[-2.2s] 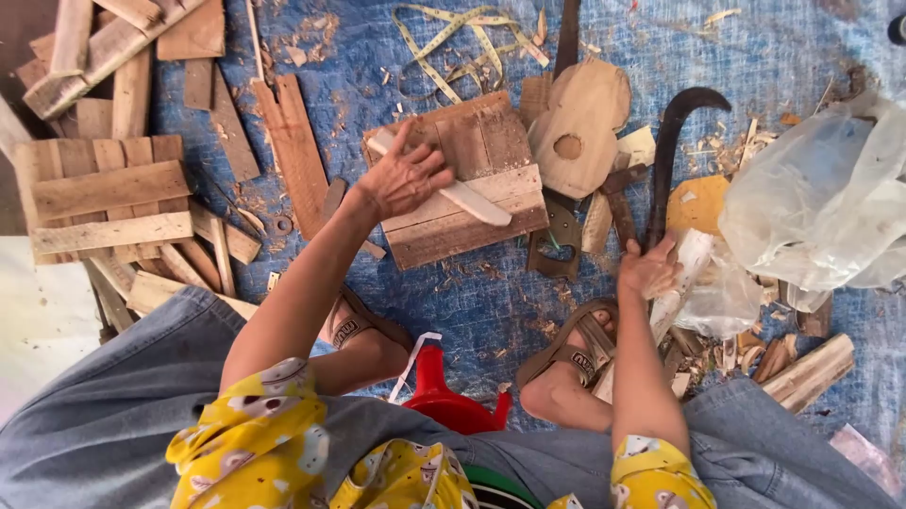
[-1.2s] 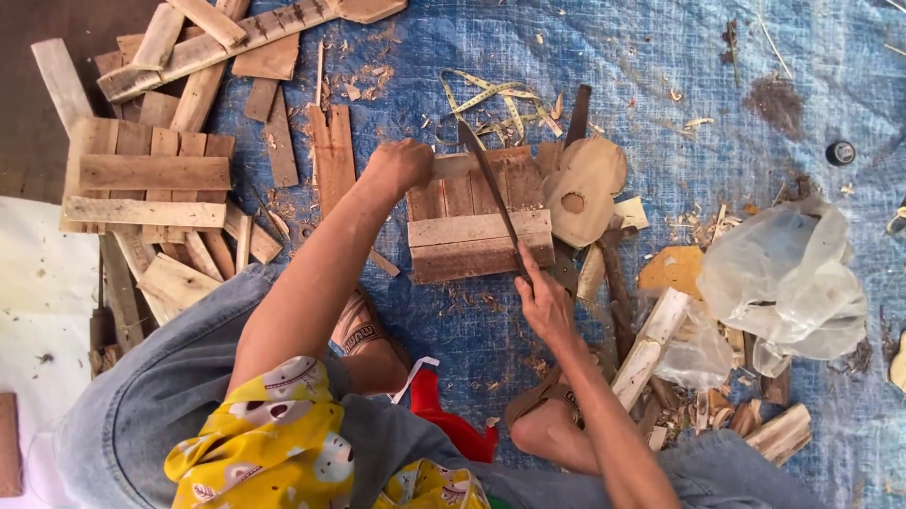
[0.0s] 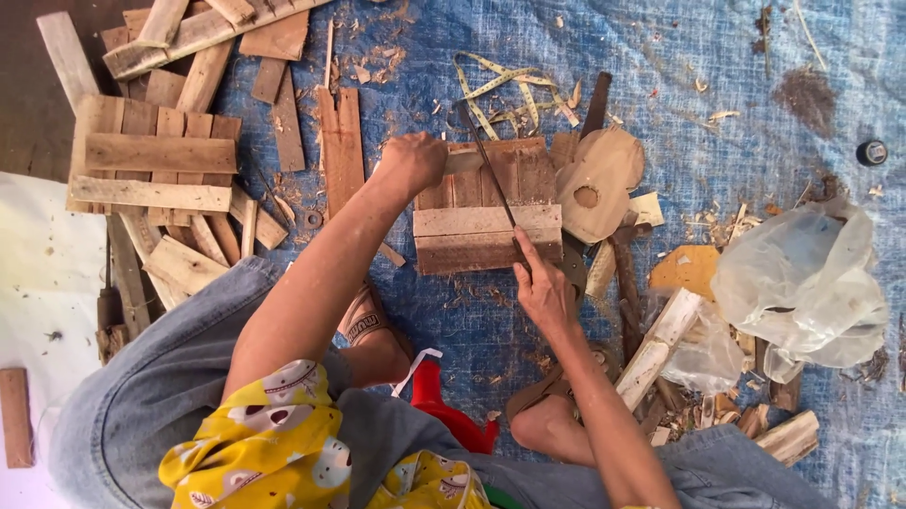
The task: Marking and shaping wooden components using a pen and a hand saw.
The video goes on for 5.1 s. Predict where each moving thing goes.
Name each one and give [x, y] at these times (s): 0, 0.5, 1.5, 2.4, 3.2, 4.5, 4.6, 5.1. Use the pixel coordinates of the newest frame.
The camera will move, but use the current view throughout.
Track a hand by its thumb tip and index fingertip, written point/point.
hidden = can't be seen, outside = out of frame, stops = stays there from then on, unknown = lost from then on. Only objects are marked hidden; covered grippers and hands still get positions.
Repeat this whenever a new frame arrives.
right hand: [517, 265]/[517, 231] [513, 259]/[514, 225] [516, 253]/[517, 218] [517, 259]/[520, 224] [524, 251]/[529, 218] [520, 262]/[521, 225] [526, 256]/[527, 223] [523, 252]/[529, 217]

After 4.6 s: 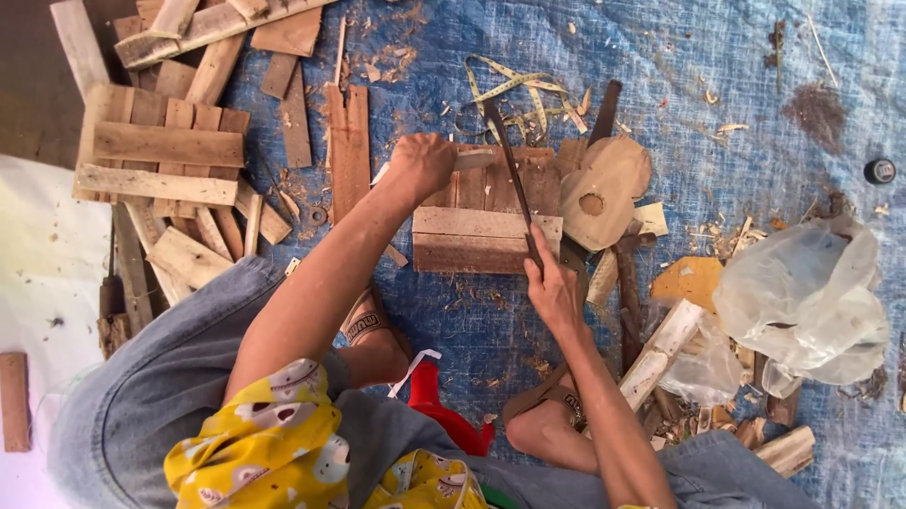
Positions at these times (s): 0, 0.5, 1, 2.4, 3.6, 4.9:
left hand: [436, 162]/[435, 169] [433, 165]/[434, 170] [437, 169]/[435, 172] [430, 168]/[423, 172] [426, 178]/[420, 181] [431, 184]/[418, 184]

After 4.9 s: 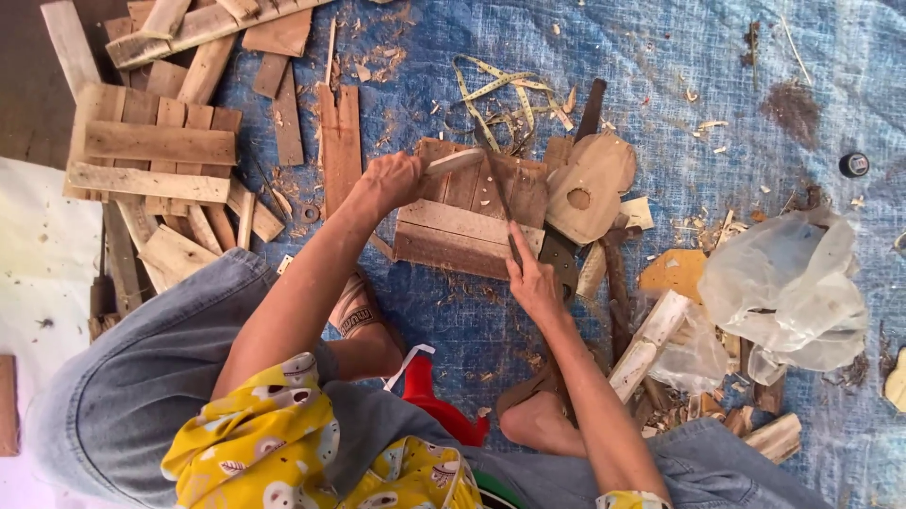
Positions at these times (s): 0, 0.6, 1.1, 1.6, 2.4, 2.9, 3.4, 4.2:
pale wooden strip with rounded tip: [426, 171] [426, 174] [425, 174] [424, 174] [443, 215] [460, 211] [458, 210] [465, 201]
long-handled hooked machete: [514, 240] [515, 231] [525, 226] [602, 230] [644, 289] [639, 296] stops
left hand: [424, 180]/[412, 181] [422, 185]/[408, 185] [421, 180]/[411, 183] [411, 179]/[420, 157] [444, 206]/[448, 208] [445, 197]/[466, 190] [401, 239]/[405, 224] [478, 264]/[454, 222]
right hand: [509, 260]/[511, 224] [512, 252]/[516, 215] [522, 247]/[526, 208] [586, 246]/[607, 227] [633, 267]/[630, 262] [609, 237]/[596, 246] [600, 223]/[621, 243] [597, 220]/[611, 236]

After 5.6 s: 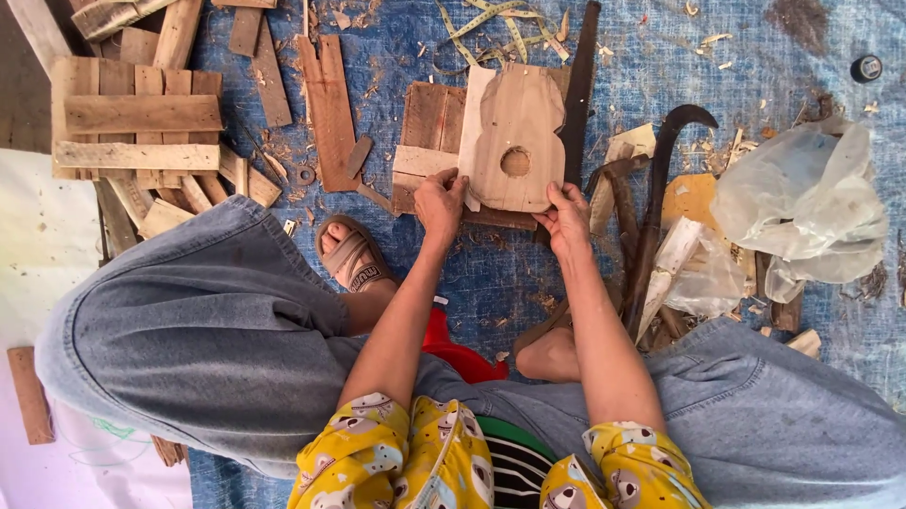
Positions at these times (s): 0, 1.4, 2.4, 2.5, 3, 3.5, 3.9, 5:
pale wooden strip with rounded tip: [470, 134] [466, 129] [469, 128] [468, 127] [468, 127] [475, 115] [475, 124] [423, 119]
long-handled hooked machete: [650, 230] [650, 230] [650, 230] [650, 230] [650, 230] [650, 230] [650, 230] [631, 169]
guitar-shaped wooden board with hole: [517, 139] [509, 141] [511, 141] [510, 140] [510, 140] [513, 137] [592, 138] [593, 156]
left hand: [462, 178]/[456, 172] [457, 176]/[456, 155] [473, 173]/[460, 155] [473, 173]/[461, 154] [474, 173]/[460, 152] [463, 154]/[479, 134] [440, 145]/[490, 145] [439, 115]/[442, 108]
right hand: [552, 180]/[553, 185] [537, 182]/[554, 179] [536, 183]/[564, 153] [536, 183]/[562, 152] [492, 190]/[498, 167] [523, 176]/[559, 167] [615, 179]/[608, 181] [622, 165]/[625, 165]

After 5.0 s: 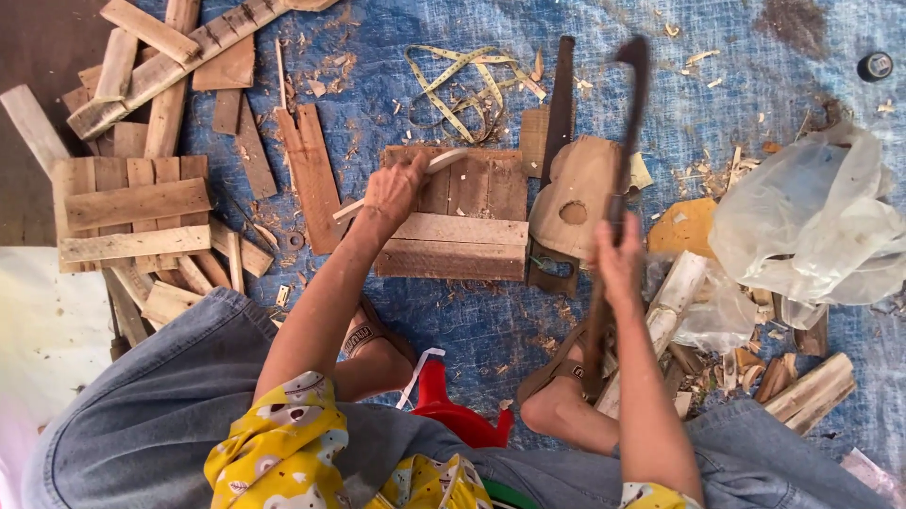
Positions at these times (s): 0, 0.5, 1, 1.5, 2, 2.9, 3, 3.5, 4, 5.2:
pale wooden strip with rounded tip: [401, 184] [378, 201] [395, 251] [415, 202] [421, 190] stops
long-handled hooked machete: [614, 219] [556, 207] [803, 205] [645, 265] [541, 246] [548, 237] [551, 229] [541, 235] stops
left hand: [417, 179]/[418, 172] [403, 192]/[399, 182] [407, 226]/[398, 228] [437, 207]/[442, 189] [433, 191]/[437, 188] [434, 188]/[441, 186] [436, 187]/[442, 186] stops
right hand: [601, 221]/[606, 217] [551, 223]/[551, 186] [796, 226]/[813, 156] [641, 290]/[650, 249] [547, 264]/[547, 234] [553, 254]/[549, 223] [556, 252]/[556, 219] [544, 254]/[541, 221] [536, 258]/[534, 224] [532, 257]/[531, 221]

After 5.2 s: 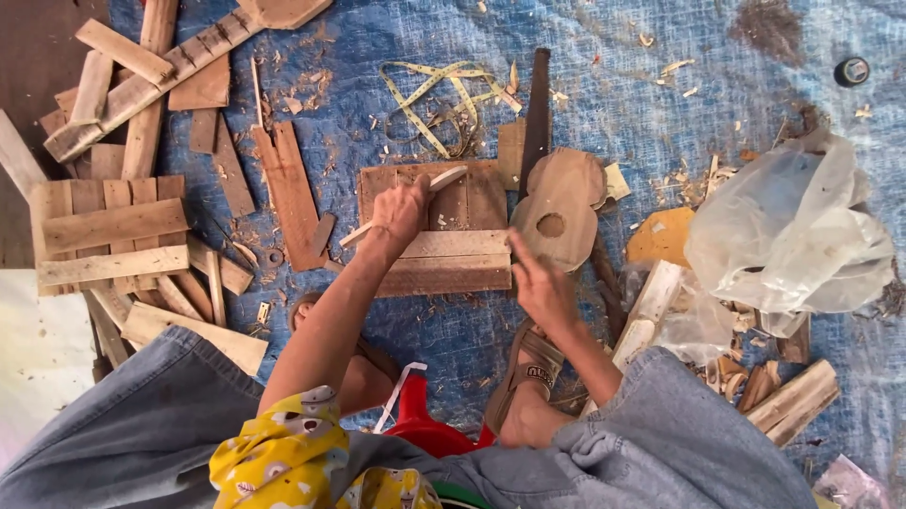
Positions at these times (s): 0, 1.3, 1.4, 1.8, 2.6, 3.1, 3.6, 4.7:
pale wooden strip with rounded tip: [405, 205] [399, 209] [401, 207] [402, 208] [403, 208] [402, 207] [371, 209] [379, 193]
long-handled hooked machete: [515, 252] [504, 249] [507, 248] [506, 246] [505, 249] [517, 267] [509, 245] [488, 238]
left hand: [421, 203]/[422, 199] [416, 205]/[415, 201] [417, 203]/[417, 198] [416, 207]/[416, 202] [419, 203]/[420, 199] [420, 206]/[418, 202] [394, 199]/[386, 194] [403, 189]/[393, 188]
right hand: [510, 267]/[508, 232] [508, 267]/[501, 234] [509, 265]/[501, 234] [511, 265]/[503, 233] [508, 270]/[502, 235] [495, 295]/[522, 245] [498, 270]/[511, 221] [488, 255]/[485, 220]

